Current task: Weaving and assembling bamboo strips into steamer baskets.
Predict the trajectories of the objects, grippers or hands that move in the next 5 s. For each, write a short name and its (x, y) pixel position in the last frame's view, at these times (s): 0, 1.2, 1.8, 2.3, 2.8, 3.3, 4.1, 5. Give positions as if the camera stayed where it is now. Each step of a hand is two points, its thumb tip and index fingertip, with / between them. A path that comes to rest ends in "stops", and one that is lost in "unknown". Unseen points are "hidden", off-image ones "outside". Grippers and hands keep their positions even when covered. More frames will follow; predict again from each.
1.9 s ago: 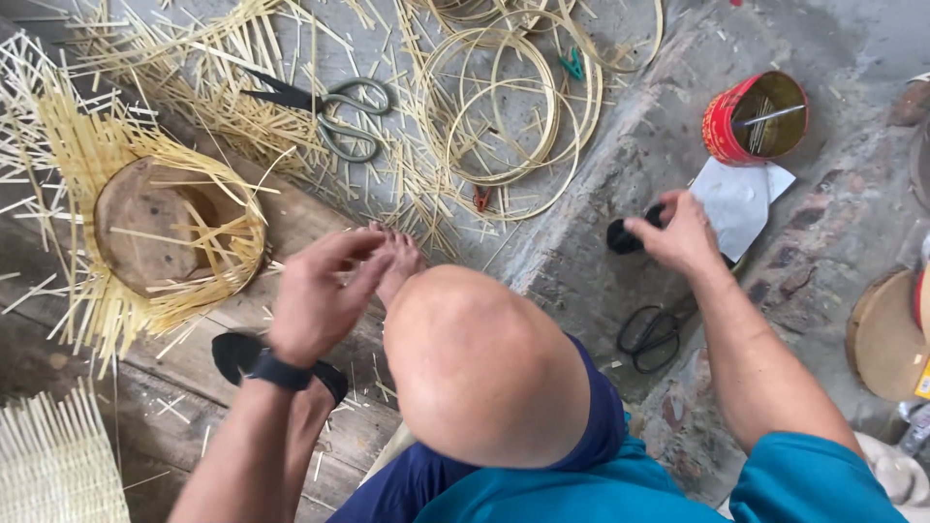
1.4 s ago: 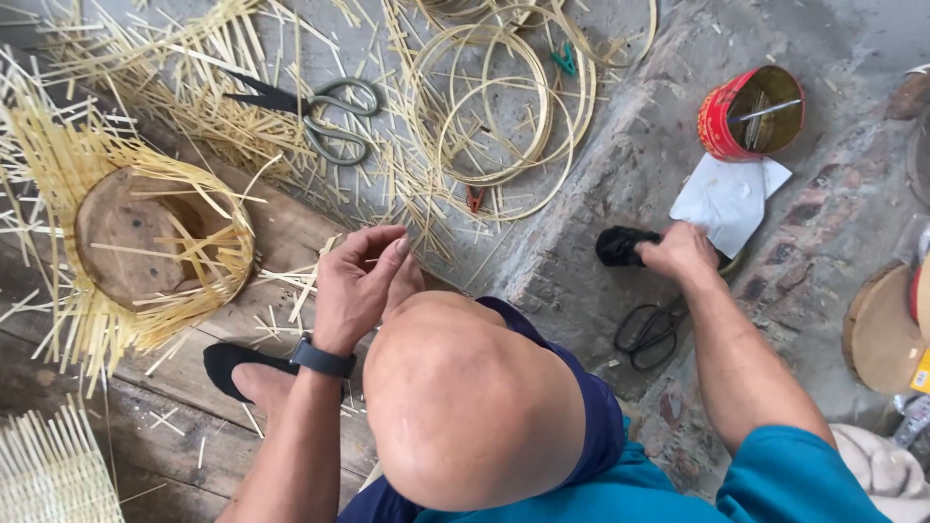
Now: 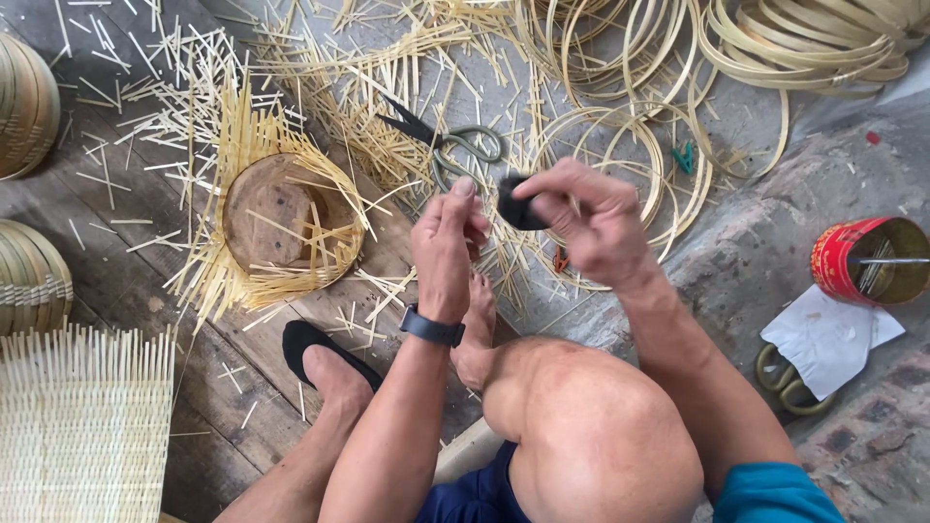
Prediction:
black ankle sock: (523, 202) (506, 252) (494, 232) (499, 200) (494, 188) (489, 214) (454, 223) hidden
large scissors with grey-green handles: (440, 142) (440, 142) (440, 142) (440, 142) (440, 142) (440, 142) (440, 142) (437, 116)
round wooden mold with block handle: (288, 218) (288, 218) (288, 218) (288, 218) (288, 218) (288, 218) (288, 218) (271, 147)
round woven bamboo basket tray: (285, 225) (285, 225) (285, 225) (285, 225) (285, 225) (285, 225) (285, 225) (273, 156)
left hand: (460, 184)/(480, 198) (468, 236)/(486, 218) (441, 207)/(505, 203) (479, 211)/(446, 180) (482, 179)/(480, 166) (478, 217)/(463, 197) (463, 303)/(456, 302) (337, 206)/(269, 166)
right hand: (544, 194)/(531, 187) (541, 196)/(518, 205) (523, 208)/(534, 195) (521, 205)/(520, 199) (518, 211)/(524, 202) (523, 240)/(529, 237) (517, 282)/(519, 284) (484, 161)/(485, 130)

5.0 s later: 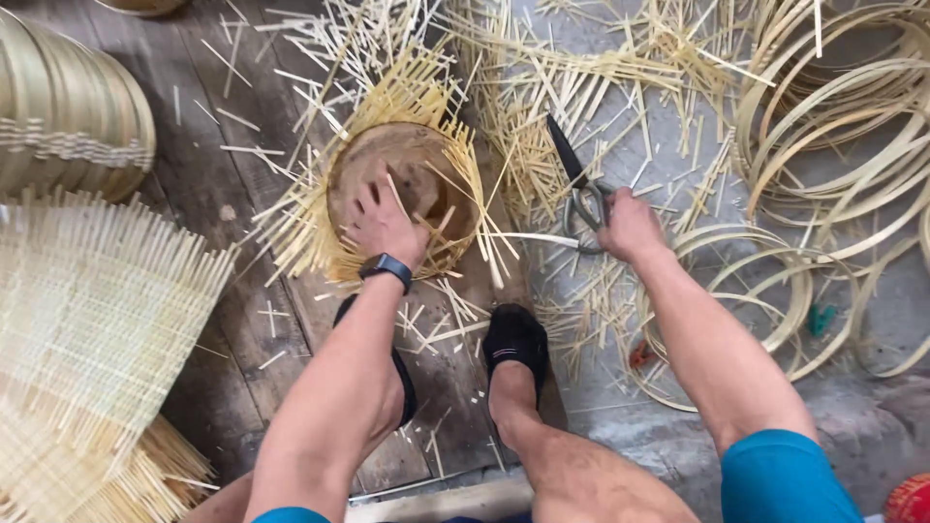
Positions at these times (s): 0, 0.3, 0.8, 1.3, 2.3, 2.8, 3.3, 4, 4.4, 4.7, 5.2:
large scissors with grey-green handles: (581, 183) (574, 201) (566, 263) (529, 216) (548, 209) (525, 201) (549, 212) (546, 208) (554, 212) (533, 196) (552, 210)
round wooden mold with block handle: (403, 192) (441, 197) (438, 220) (445, 225) (447, 241) (453, 245) (453, 259) (456, 255) (451, 250) stops
round woven bamboo basket tray: (398, 198) (436, 201) (435, 223) (442, 230) (441, 245) (447, 249) (447, 259) (452, 253) stops
left hand: (429, 230)/(375, 163) (440, 258)/(442, 172) (495, 237)/(433, 193) (492, 252)/(447, 208) (477, 289)/(461, 221) (488, 272)/(421, 204) (471, 288)/(444, 202) (465, 280)/(471, 209) (451, 284)/(446, 209) (442, 288)/(460, 216) (485, 287)/(465, 229)
right hand: (598, 230)/(614, 197) (585, 257)/(602, 229) (558, 281)/(596, 264) (557, 233)/(581, 219) (581, 215)/(596, 214) (562, 226)/(586, 192) (576, 222)/(591, 213) (563, 213)/(584, 199) (581, 216)/(592, 206) (572, 216)/(584, 196) (573, 221)/(586, 205)

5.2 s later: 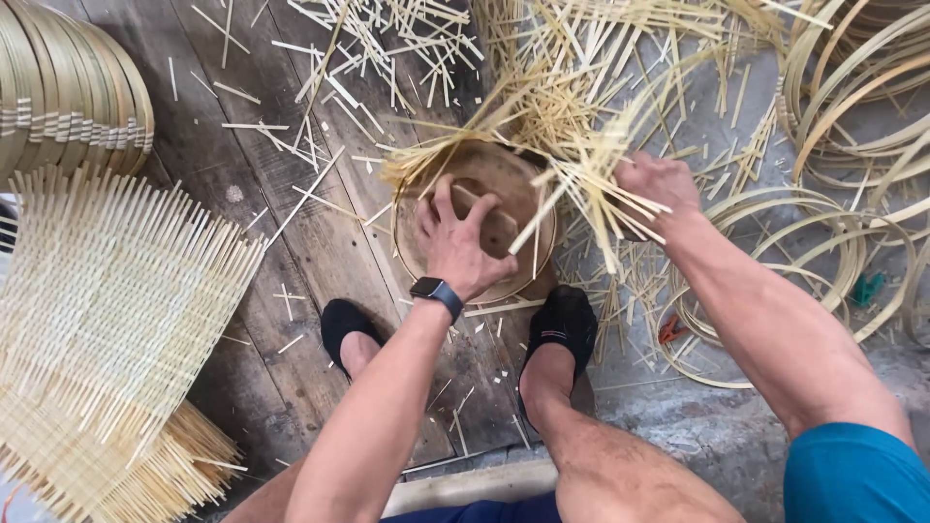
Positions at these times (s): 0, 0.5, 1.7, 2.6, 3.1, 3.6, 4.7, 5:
large scissors with grey-green handles: (589, 174) (585, 176) (569, 196) (569, 189) (644, 146) stops
round wooden mold with block handle: (477, 218) (475, 222) (471, 225) (468, 236) (479, 235) (478, 245) (483, 224) (491, 229)
round woven bamboo basket tray: (477, 218) (475, 222) (471, 225) (468, 236) (479, 235) (478, 245) (483, 224) (491, 229)
left hand: (514, 256)/(494, 195) (521, 253)/(474, 182) (490, 270)/(498, 191) (469, 285)/(507, 217) (492, 164)/(483, 141) (522, 172)/(504, 164) (409, 237)/(425, 239) (431, 258)/(438, 266)
right hand: (610, 183)/(625, 166) (614, 186)/(627, 169) (593, 209)/(620, 190) (596, 185)/(614, 185) (598, 215)/(627, 192) (552, 223)/(559, 227) (558, 244)/(550, 248) (563, 253)/(556, 255)

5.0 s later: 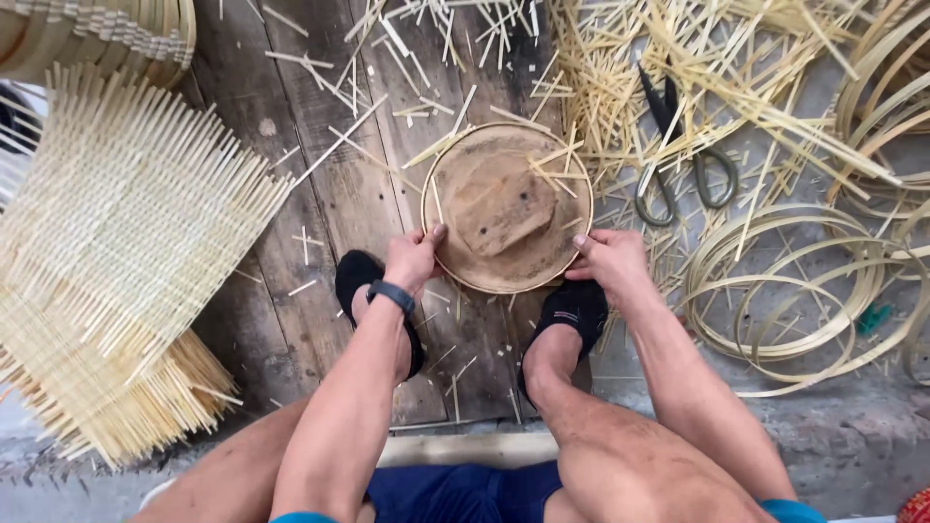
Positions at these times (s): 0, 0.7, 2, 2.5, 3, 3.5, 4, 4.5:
round wooden mold with block handle: (507, 208) (486, 203) (502, 229) (583, 234) (497, 211) (508, 281) (498, 259) (459, 210)
round woven bamboo basket tray: (507, 208) (484, 201) (490, 212) (445, 219) (374, 174) (463, 189) (464, 151) outside
left hand: (442, 230)/(448, 240) (445, 258)/(449, 253) (444, 179)/(453, 177) (352, 170)/(375, 208) (243, 113)/(280, 125) (452, 120)/(442, 110) (437, 257)/(453, 230) outside
right hand: (578, 238)/(569, 241) (540, 247)/(586, 197) (488, 245)/(546, 180) (604, 233)/(611, 176) (625, 199)/(567, 196) (548, 249)/(526, 258) (548, 258)/(536, 261) (554, 267)/(543, 266)

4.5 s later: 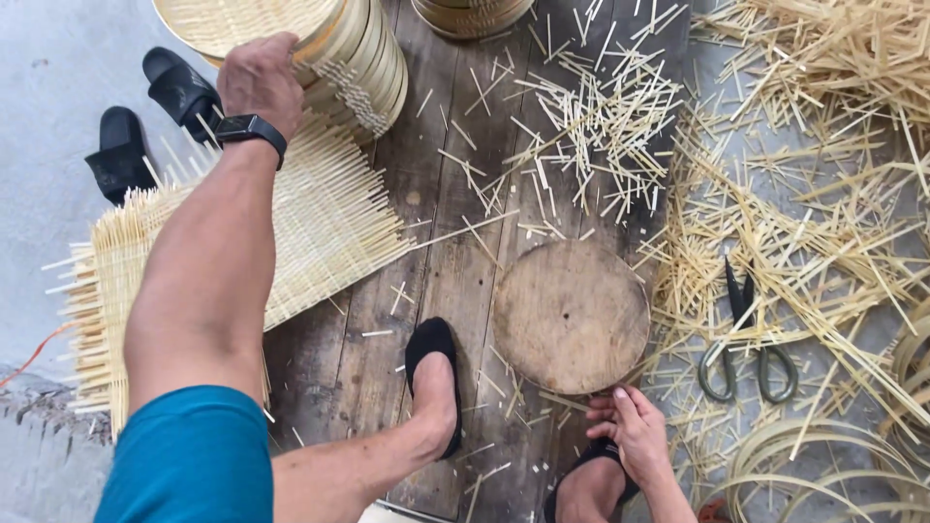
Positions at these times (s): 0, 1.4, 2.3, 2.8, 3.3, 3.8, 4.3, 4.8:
pale woven bamboo mat: (283, 230) (402, 219) (597, 292) (603, 289) (590, 282) stops
thin bamboo hoop: (836, 488) (836, 488) (836, 488) (836, 488) (836, 488) (913, 468) (700, 280) (645, 210)
left hand: (276, 58)/(296, 41) (391, 273)/(394, 267) (533, 317)/(507, 280) (559, 333)/(538, 312) (564, 374)/(562, 371) (626, 420)/(620, 416) (570, 260)/(594, 258) (668, 347)/(674, 320)
right hand: (620, 391)/(606, 387) (629, 379)/(616, 377) (699, 376)/(731, 346) (634, 349)/(677, 323) (853, 500)/(895, 504) outside (869, 335)/(840, 315) (830, 206)/(752, 205)

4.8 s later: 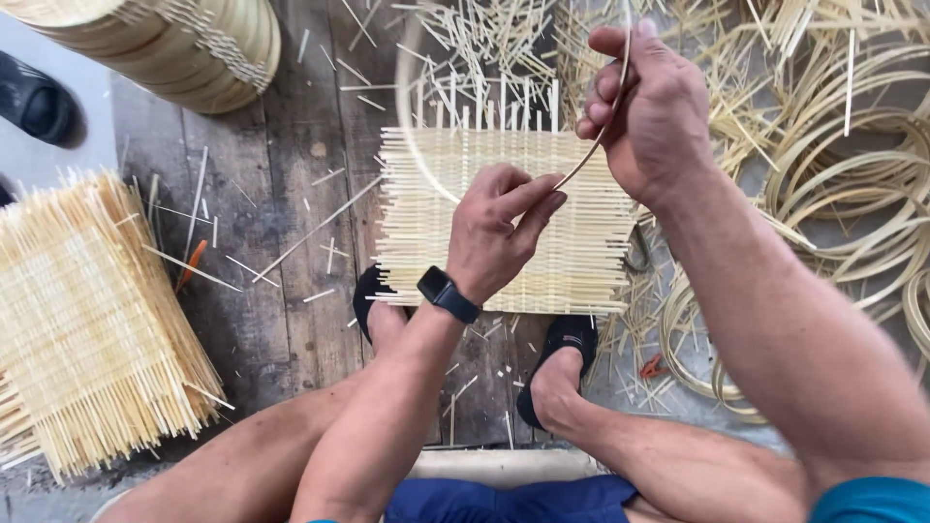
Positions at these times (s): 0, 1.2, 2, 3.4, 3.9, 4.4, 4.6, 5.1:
thin bamboo hoop: (511, 90) (521, 170) (501, 210) (520, 187) (515, 192) (505, 205) (504, 205) (505, 213)
left hand: (555, 202)/(555, 177) (403, 172)/(430, 180) (427, 210)/(421, 208) (532, 179)/(603, 140) (557, 155)/(600, 140) (427, 200)/(425, 191) stops
right hand: (643, 29)/(590, 52) (628, 137)/(604, 160) (573, 204)/(579, 195) (567, 225)/(593, 213) (565, 228)/(593, 215) (580, 206)/(583, 205) stops

